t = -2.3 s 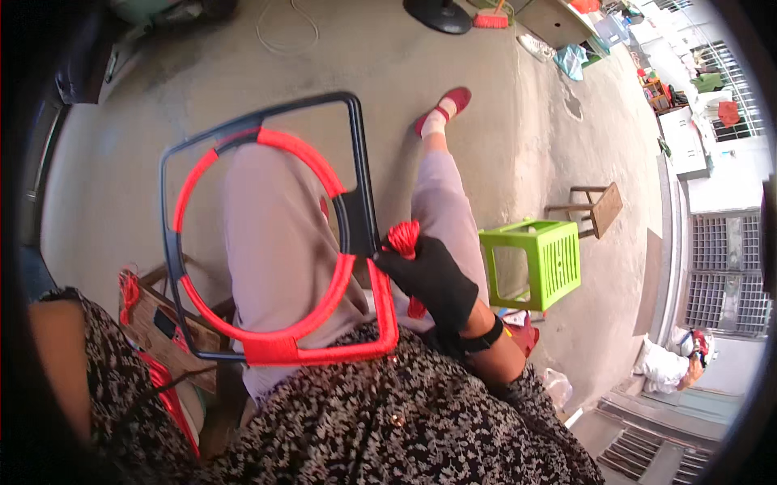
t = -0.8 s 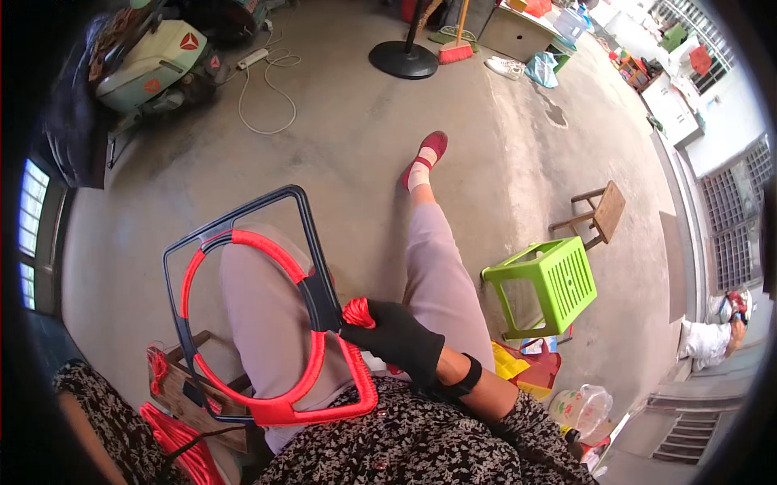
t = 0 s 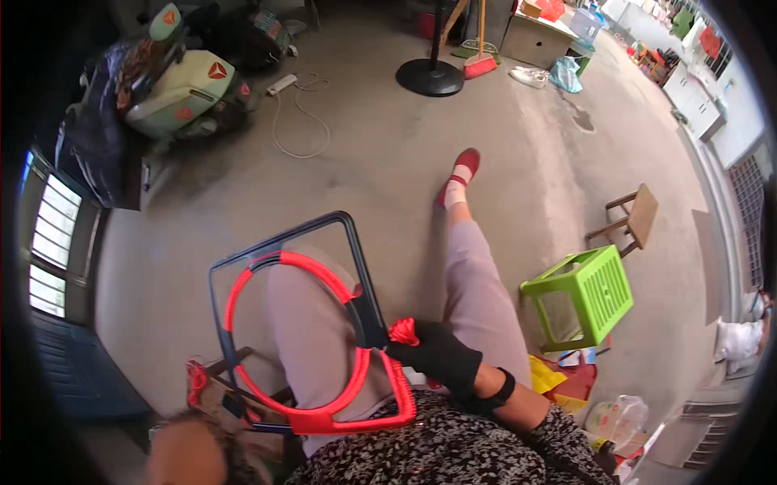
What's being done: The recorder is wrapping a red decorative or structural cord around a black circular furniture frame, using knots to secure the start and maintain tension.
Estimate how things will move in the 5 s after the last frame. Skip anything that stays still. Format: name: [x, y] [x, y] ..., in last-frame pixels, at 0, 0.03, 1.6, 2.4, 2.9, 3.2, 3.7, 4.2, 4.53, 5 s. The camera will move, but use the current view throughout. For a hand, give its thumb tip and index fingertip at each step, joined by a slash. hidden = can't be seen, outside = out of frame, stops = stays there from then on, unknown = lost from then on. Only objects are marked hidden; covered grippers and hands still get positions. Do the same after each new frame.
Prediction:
black frame with red-wrapped ring: [303, 330] [300, 329] [320, 331] [318, 328] [327, 319] [315, 328] stops
small bundle of red cord: [404, 335] [403, 334] [398, 307] [551, 278] [452, 341] [525, 303] [460, 340] [494, 344] [416, 375] [375, 340]
left hand: [164, 471]/[134, 433] [153, 462]/[122, 423] [401, 344]/[409, 333] [406, 358]/[411, 349] [406, 353]/[411, 355] [399, 350]/[405, 353] [412, 351]/[413, 347] [383, 330]/[395, 338] [382, 338]/[393, 341] [363, 339]/[365, 331]
right hand: [385, 349]/[389, 344] [384, 348]/[389, 344] [432, 331]/[425, 318] [564, 272]/[559, 271] [434, 338]/[421, 336] [507, 289]/[502, 284] [438, 345]/[439, 352] [483, 347]/[475, 334] [430, 380]/[419, 366] [409, 325]/[408, 286]

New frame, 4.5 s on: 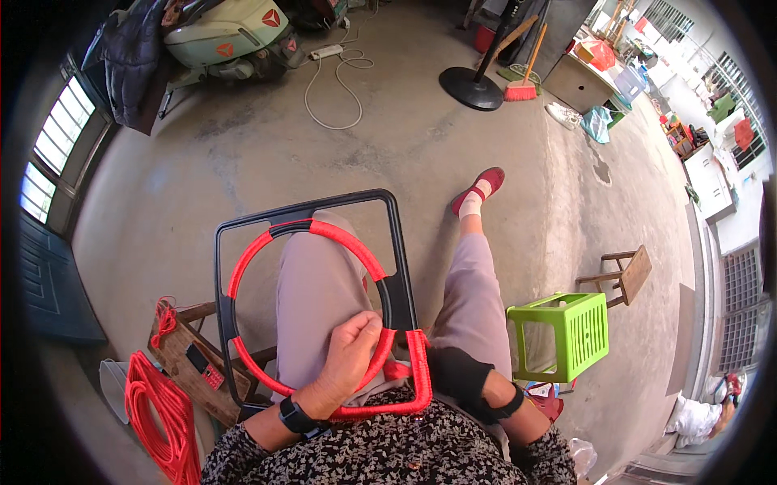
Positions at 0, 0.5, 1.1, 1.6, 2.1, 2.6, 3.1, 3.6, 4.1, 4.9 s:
black frame with red-wrapped ring: [316, 306] [316, 301] [313, 303] [328, 301] [333, 298] [323, 304] stops
small bundle of red cord: [398, 369] [376, 324] [517, 312] [491, 338] [480, 347] [456, 336] [459, 343] [401, 287] [374, 291] [442, 344]
left hand: [381, 324]/[390, 329] [365, 321]/[368, 313] [374, 319]/[384, 323] [385, 333]/[390, 342] [391, 334]/[394, 331] [387, 331]/[390, 335] [392, 334]/[395, 343] [380, 316]/[394, 312] [387, 319]/[398, 313] [389, 332]/[394, 316]
right hand: [412, 376]/[402, 361] [414, 317]/[422, 278] [513, 310]/[510, 311] [471, 325]/[460, 316] [477, 315]/[463, 323] [454, 307]/[448, 320] [459, 314]/[443, 318] [431, 331]/[415, 315] [405, 346]/[395, 335] [440, 332]/[431, 327]

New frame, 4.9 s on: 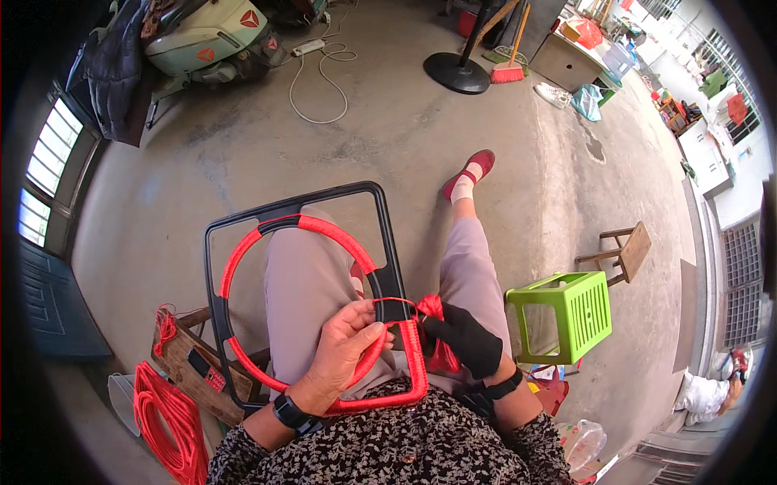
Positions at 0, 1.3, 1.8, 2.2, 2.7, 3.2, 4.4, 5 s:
black frame with red-wrapped ring: [308, 301] [308, 297] [310, 299] [328, 299] [332, 296] [340, 278] [331, 282] [308, 277]
small bundle of red cord: [436, 332] [431, 322] [476, 326] [589, 323] [543, 316] [444, 296] [476, 314] [459, 297]
left hand: [379, 323]/[384, 307] [383, 321]/[380, 319] [379, 316]/[381, 322] [391, 325]/[391, 332] [399, 324]/[406, 321] [393, 318]/[387, 303] [396, 312]/[396, 316] [316, 293]/[325, 300]
right hand: [432, 320]/[423, 315] [424, 328]/[427, 314] [468, 317]/[459, 316] [610, 304]/[598, 297] [407, 342]/[405, 297] [445, 303]/[446, 283] [483, 285]/[474, 293] [457, 271]/[448, 267]

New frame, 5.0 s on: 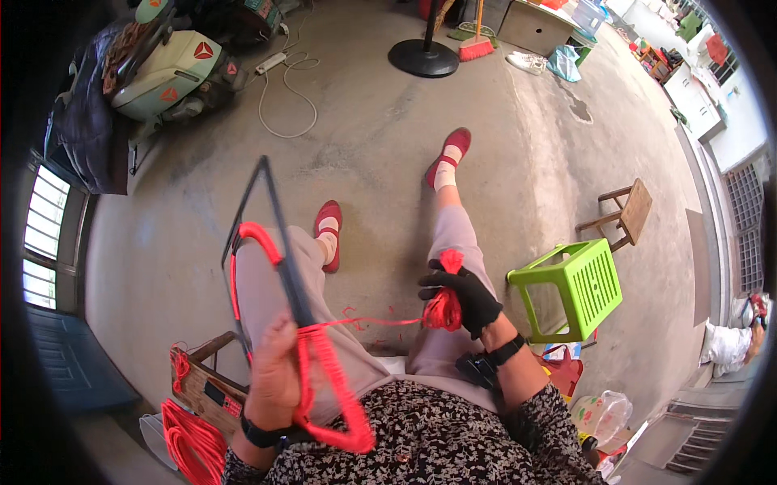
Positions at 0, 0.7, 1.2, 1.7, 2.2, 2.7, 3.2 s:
black frame with red-wrapped ring: [277, 309] [261, 319] [242, 326] [191, 339] [267, 324] [273, 326] [280, 323]
small bundle of red cord: [446, 296] [424, 308] [403, 319] [432, 291] [488, 280] [486, 275] [526, 271]
left hand: [287, 323]/[297, 328] [262, 335]/[275, 328] [241, 335]/[260, 332] [173, 341]/[183, 332] [298, 337]/[309, 336] [309, 344]/[319, 341] [331, 328]/[335, 333]
right hand: [438, 269]/[430, 266] [328, 321]/[311, 305] [379, 305]/[377, 299] [442, 288]/[440, 279] [498, 283]/[497, 271] [499, 275]/[497, 272] [535, 268]/[535, 267]

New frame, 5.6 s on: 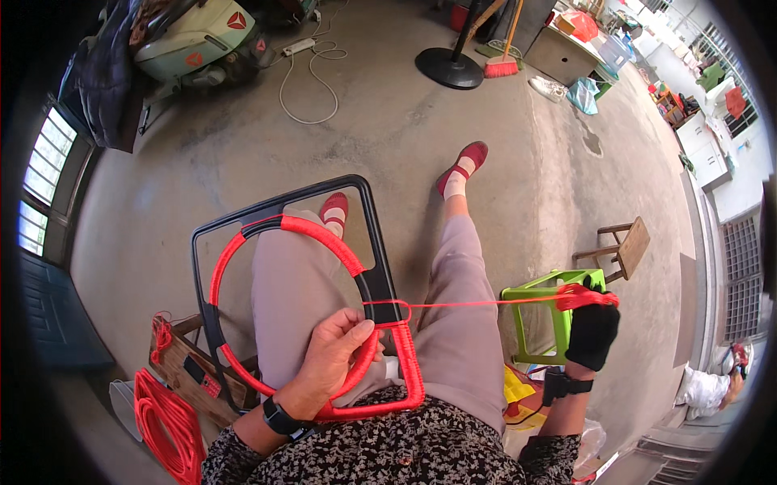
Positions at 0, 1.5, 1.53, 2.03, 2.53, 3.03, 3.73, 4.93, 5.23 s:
small bundle of red cord: [585, 297] [515, 320] [485, 335] [342, 284] [512, 288] [443, 327] [445, 319] [443, 281] [582, 318]
left hand: [367, 323]/[372, 323] [363, 318]/[372, 321] [363, 319]/[373, 322] [341, 327]/[342, 318] [354, 320]/[362, 329] [363, 317]/[365, 316] [364, 320]/[367, 325] [358, 318]/[365, 308] [364, 319]/[367, 300]
right hand: [592, 302]/[587, 290] [534, 323]/[523, 314] [498, 340]/[490, 326] [398, 311]/[407, 266] [514, 280]/[514, 279] [439, 313]/[425, 306] [451, 285]/[445, 297] [494, 288]/[485, 285] [606, 293]/[589, 270]

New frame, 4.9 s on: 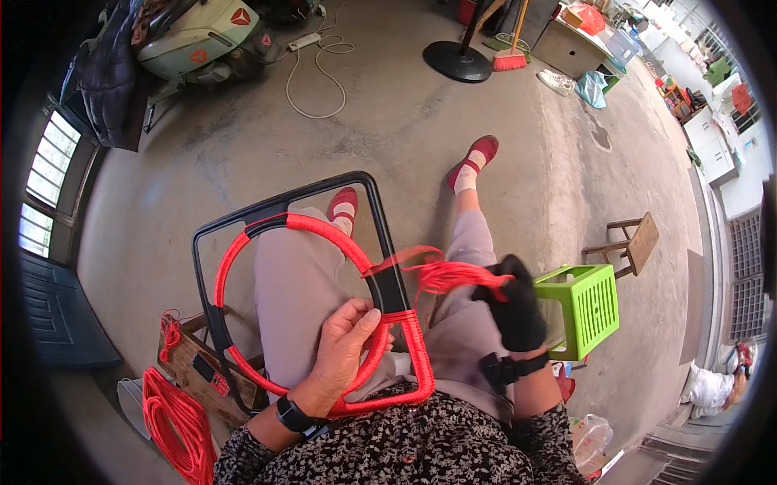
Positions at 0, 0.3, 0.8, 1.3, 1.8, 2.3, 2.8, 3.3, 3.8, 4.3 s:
small bundle of red cord: [461, 278] [597, 317] [456, 342] [445, 354] [402, 343] [384, 310] [512, 285] [459, 317] [444, 328] [443, 342]
left hand: [374, 314]/[382, 304] [381, 315]/[384, 296] [382, 318]/[382, 313] [370, 309]/[376, 315] [376, 318]/[381, 310] [361, 318]/[358, 309] [374, 308]/[381, 315] [379, 312]/[380, 313] [383, 315]/[386, 321] [385, 325]/[389, 333]
right hand: [513, 286]/[504, 282] [621, 293]/[605, 269] [429, 318]/[426, 326] [457, 342]/[445, 314] [398, 320]/[398, 283] [400, 323]/[389, 301] [512, 277]/[506, 278] [460, 282]/[452, 287] [419, 312]/[421, 319] [417, 328]/[421, 334]

